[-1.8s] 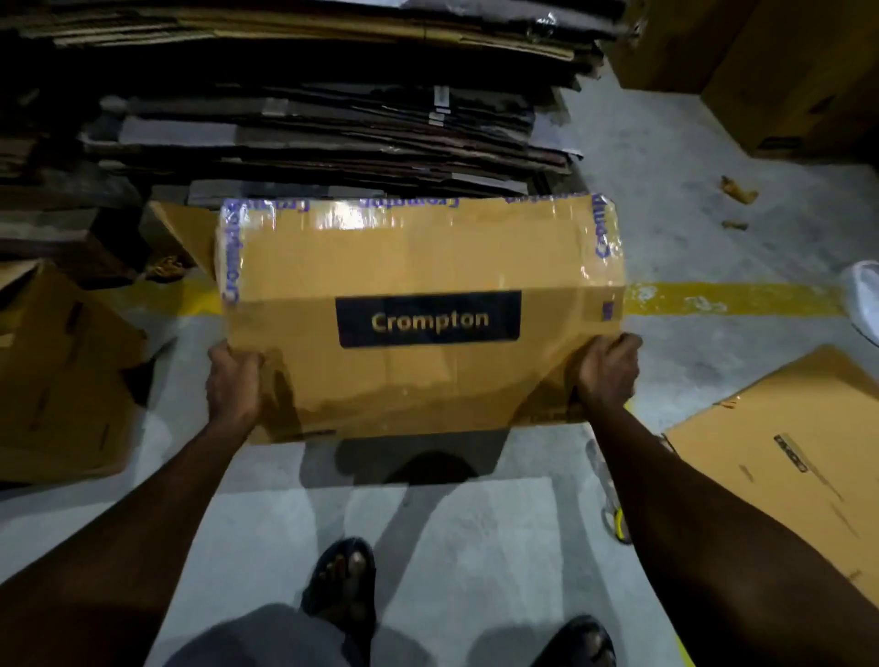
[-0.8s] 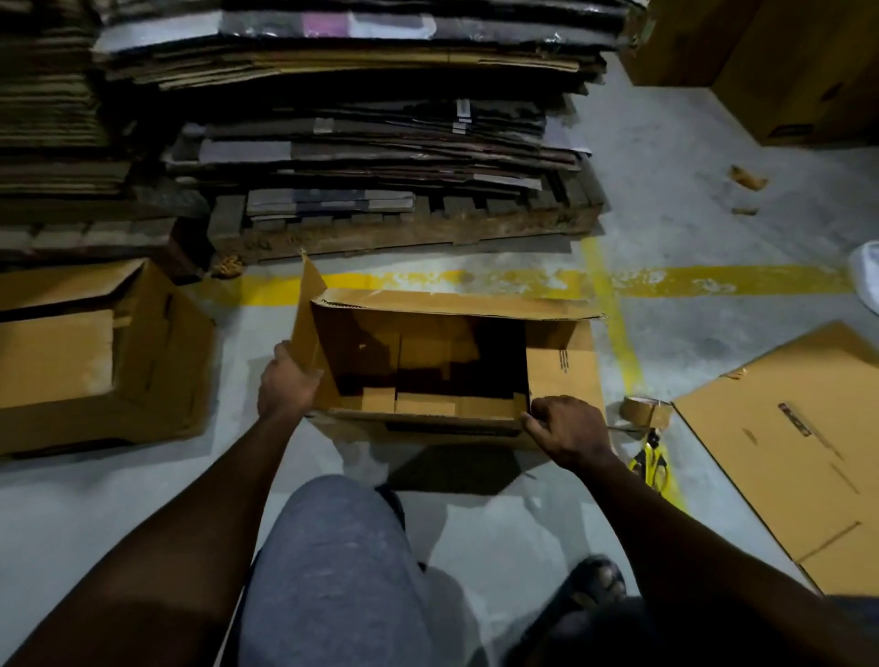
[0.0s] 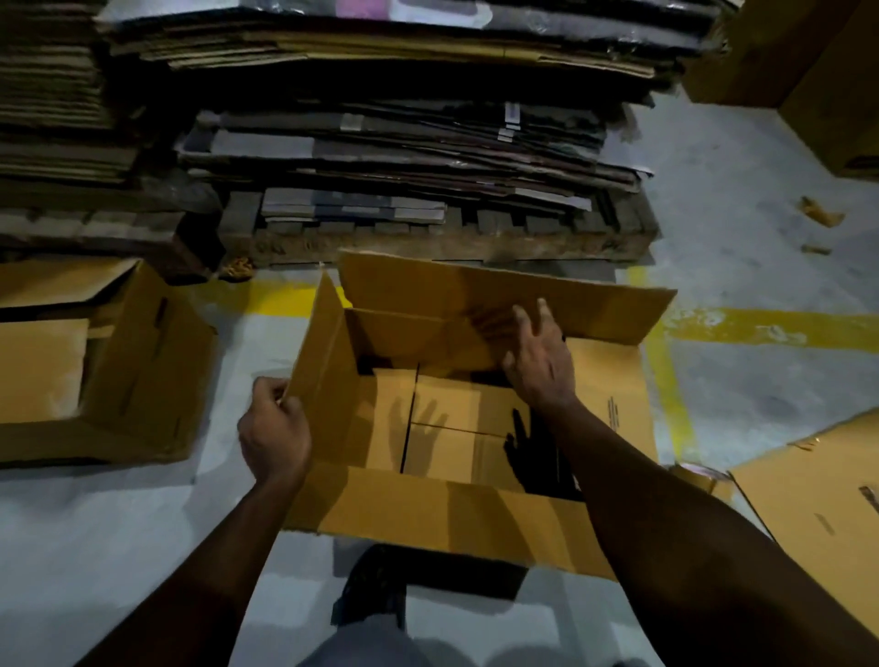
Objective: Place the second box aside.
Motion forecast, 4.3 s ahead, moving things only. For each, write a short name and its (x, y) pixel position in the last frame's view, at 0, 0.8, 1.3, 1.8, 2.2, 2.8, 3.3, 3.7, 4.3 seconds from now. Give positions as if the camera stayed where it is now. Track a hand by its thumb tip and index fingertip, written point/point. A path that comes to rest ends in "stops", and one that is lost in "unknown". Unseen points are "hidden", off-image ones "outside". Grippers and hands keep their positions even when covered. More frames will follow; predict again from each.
Crompton cardboard box with printed tape: (474, 419) (487, 419) (485, 412) (485, 408) (409, 347) outside outside outside outside
left hand: (281, 397)/(280, 390) (363, 505)/(379, 472) (395, 397)/(374, 338) (389, 387)/(352, 346) (249, 334)/(186, 279) unknown
right hand: (508, 355)/(519, 308) (512, 340)/(529, 329) (568, 389)/(575, 378) (607, 396)/(632, 382) (583, 305)/(616, 285) outside outside outside outside

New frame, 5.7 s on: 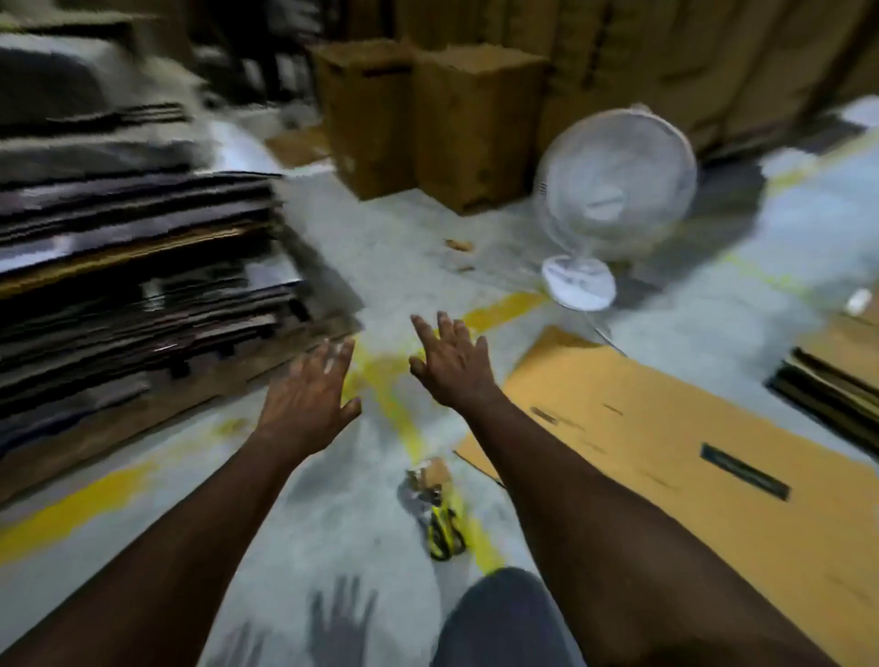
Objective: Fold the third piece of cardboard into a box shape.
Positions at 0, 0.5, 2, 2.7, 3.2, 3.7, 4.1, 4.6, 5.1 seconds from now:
large brown foldable cardboard carton: (700, 474) (700, 474) (658, 407) (63, 417) outside outside outside (53, 541) (25, 544)
left hand: (380, 397)/(367, 338) (540, 483)/(558, 445) (590, 394)/(596, 393) (98, 318)/(104, 295) outside outside outside (72, 555)/(86, 548) (72, 529)/(67, 560)
right hand: (427, 362)/(436, 317) (589, 506)/(597, 463) (681, 448)/(670, 425) (382, 348)/(383, 300) (112, 416)/(114, 413) (160, 438)/(153, 432) (222, 405)/(220, 403) (247, 453)/(243, 441) (253, 445)/(251, 427)

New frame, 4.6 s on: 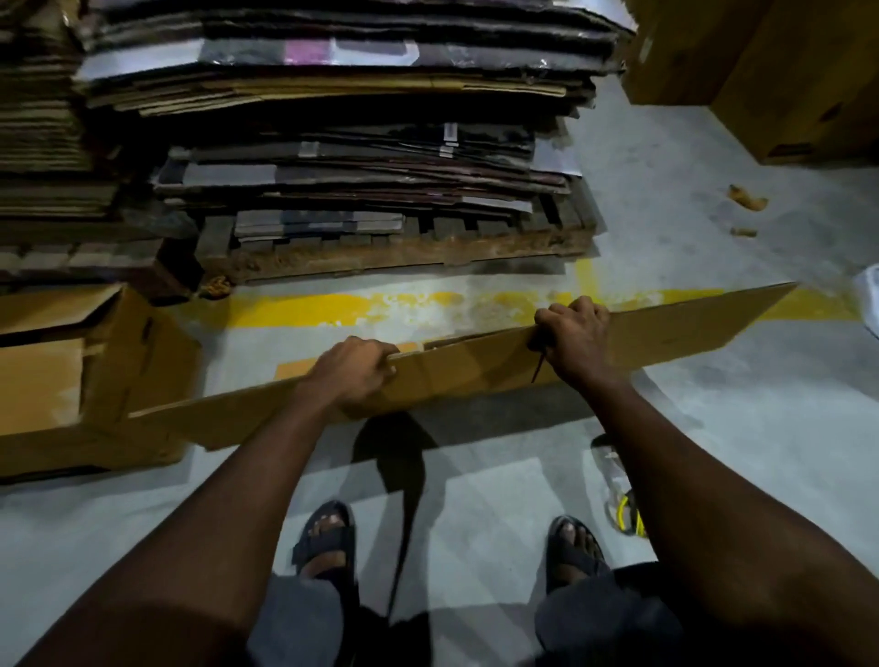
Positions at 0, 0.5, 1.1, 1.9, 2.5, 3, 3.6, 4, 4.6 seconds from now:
large brown foldable cardboard carton: (460, 369) (463, 363) (468, 371) (485, 377) (476, 331) (448, 343) (441, 364) (433, 347) (428, 374)
left hand: (389, 367)/(394, 366) (397, 345)/(389, 371) (398, 343)/(392, 367) (490, 338)/(490, 331) (396, 249)/(393, 240) (406, 282)/(417, 246) (366, 267)/(375, 245) (350, 270)/(357, 221) (238, 416)/(198, 376)
right hand: (539, 348)/(544, 336) (551, 345)/(557, 325) (529, 366)/(531, 347) (502, 369)/(493, 354) (537, 390)/(529, 381) (491, 381)/(488, 374) (515, 397)/(497, 384) (507, 390)/(523, 399) (522, 444)/(513, 428)

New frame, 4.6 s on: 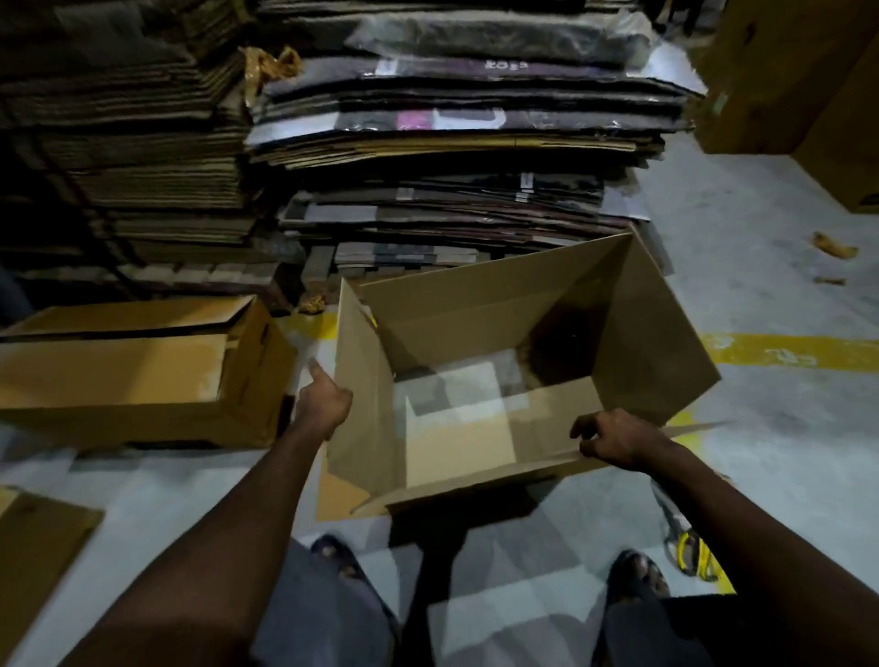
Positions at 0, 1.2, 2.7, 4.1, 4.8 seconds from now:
large brown foldable cardboard carton: (501, 378) (512, 351) (510, 378) (487, 374) (488, 366)
left hand: (347, 397)/(320, 363) (370, 372)/(363, 327) (439, 392)/(429, 403) (427, 437)/(428, 434) (440, 431)/(421, 353)
right hand: (582, 447)/(573, 434) (430, 311)/(428, 268) (613, 394)/(612, 368) (542, 424)/(547, 401) (521, 392)/(533, 392)

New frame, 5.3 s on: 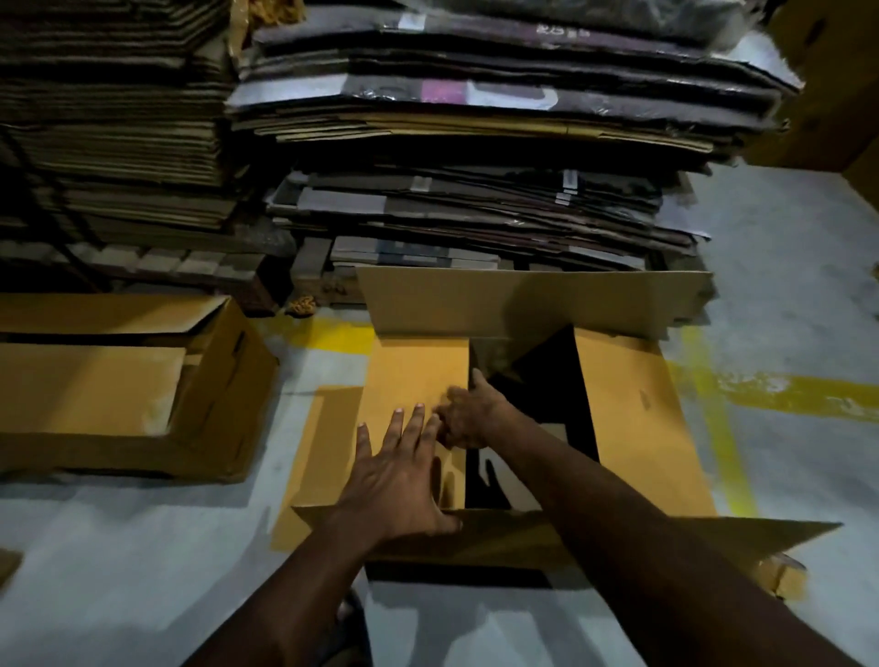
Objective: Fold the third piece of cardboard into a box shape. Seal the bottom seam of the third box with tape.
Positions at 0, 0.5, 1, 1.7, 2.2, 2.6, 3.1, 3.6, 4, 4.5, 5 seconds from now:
large brown foldable cardboard carton: (529, 419) (522, 432) (509, 436) (514, 441) (472, 434) (507, 434) stops
brown packing tape roll: (780, 575) (780, 575) (780, 575) (780, 575) (780, 575) (774, 566) (744, 556) (704, 546) (708, 543) (724, 546) (737, 534)
yellow-handled scissors: (777, 642) (777, 642) (777, 642) (777, 642) (777, 642) (777, 642) (768, 638) (717, 630) (724, 627) (747, 629) (815, 636)
left hand: (461, 516)/(433, 407) (456, 457)/(429, 389) (439, 485)/(429, 435) (452, 487)/(404, 426) (593, 459)/(563, 412) (661, 471)/(637, 428) (663, 469)/(641, 426) stops
right hand: (447, 434)/(443, 415) (527, 392)/(527, 369) (578, 449)/(570, 407) (531, 430)/(532, 406) (644, 456)/(635, 424) (794, 565)/(831, 581) (754, 572)/(801, 568) (718, 561)/(736, 557) (700, 557)/(703, 561) (747, 550)/(744, 541) (720, 535)/(751, 518)

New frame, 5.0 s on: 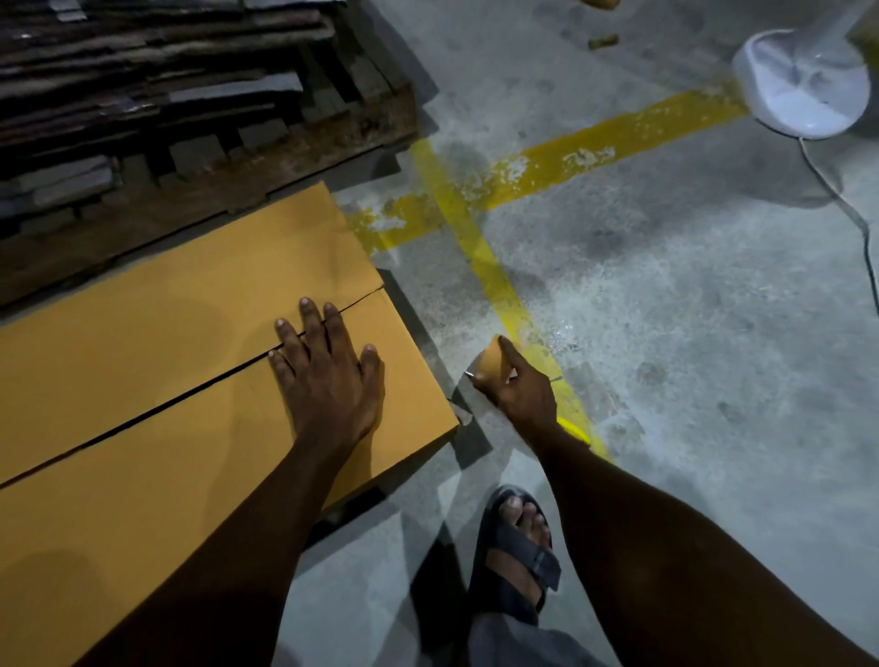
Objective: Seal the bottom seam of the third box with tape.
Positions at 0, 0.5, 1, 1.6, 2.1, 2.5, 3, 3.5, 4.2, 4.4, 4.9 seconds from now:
brown packing tape roll: (492, 362) (518, 294) (151, 291) (140, 327) outside outside outside outside outside outside outside
yellow-handled scissors: (567, 428) (451, 409) (242, 375) (216, 377) outside outside outside outside (92, 357) (118, 321) (95, 337)
left hand: (367, 349)/(327, 312) (302, 380)/(279, 333) outside (111, 489)/(38, 442) outside outside outside outside outside outside outside
right hand: (475, 373)/(504, 334) (482, 298)/(539, 270) (177, 345)/(139, 247) (143, 376)/(102, 287) outside outside outside outside (10, 381)/(43, 357) (52, 360)/(65, 331) (128, 437)/(133, 408)

